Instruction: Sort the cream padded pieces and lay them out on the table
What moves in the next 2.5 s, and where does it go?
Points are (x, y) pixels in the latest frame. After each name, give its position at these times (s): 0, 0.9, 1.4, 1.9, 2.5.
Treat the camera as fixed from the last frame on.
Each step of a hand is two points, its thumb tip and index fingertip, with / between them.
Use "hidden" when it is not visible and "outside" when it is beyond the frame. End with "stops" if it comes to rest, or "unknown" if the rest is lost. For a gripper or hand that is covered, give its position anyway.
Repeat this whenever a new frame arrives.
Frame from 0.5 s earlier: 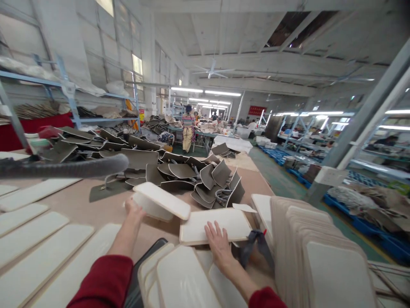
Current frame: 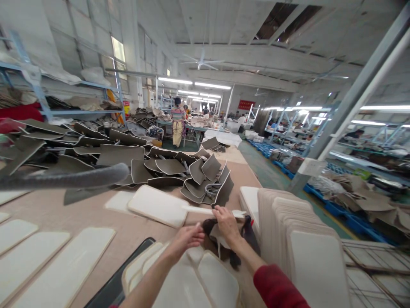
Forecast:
cream padded piece: (204, 210) (211, 194) (206, 197) (177, 188) (162, 225)
small white scrap: (238, 214) (272, 201) (269, 205) (249, 192) (237, 214)
left hand: (198, 223)/(201, 229) (203, 196)/(200, 190) (193, 200)/(190, 194) (161, 192)/(158, 183) (123, 246)/(125, 227)
right hand: (218, 217)/(212, 212) (244, 221)/(243, 221) (241, 218)/(243, 221) unknown

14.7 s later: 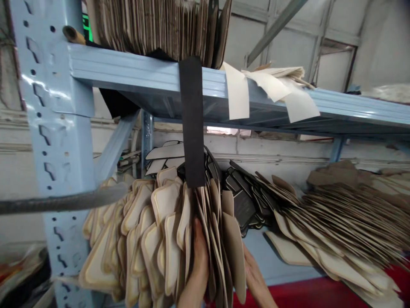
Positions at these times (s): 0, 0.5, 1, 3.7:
pile of cream padded pieces: (218, 244) (215, 242) (206, 243) hidden
right hand: (240, 250)/(234, 236) (241, 250)/(240, 232) (224, 244)/(232, 224) unknown

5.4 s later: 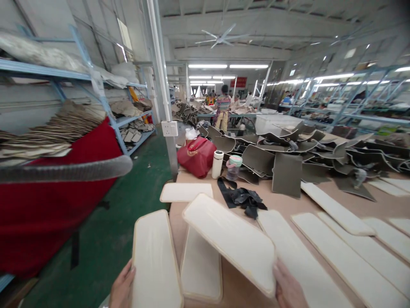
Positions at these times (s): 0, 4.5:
cream padded piece: (340, 257) (352, 259)
right hand: (275, 265)/(271, 258) (409, 306)/outside

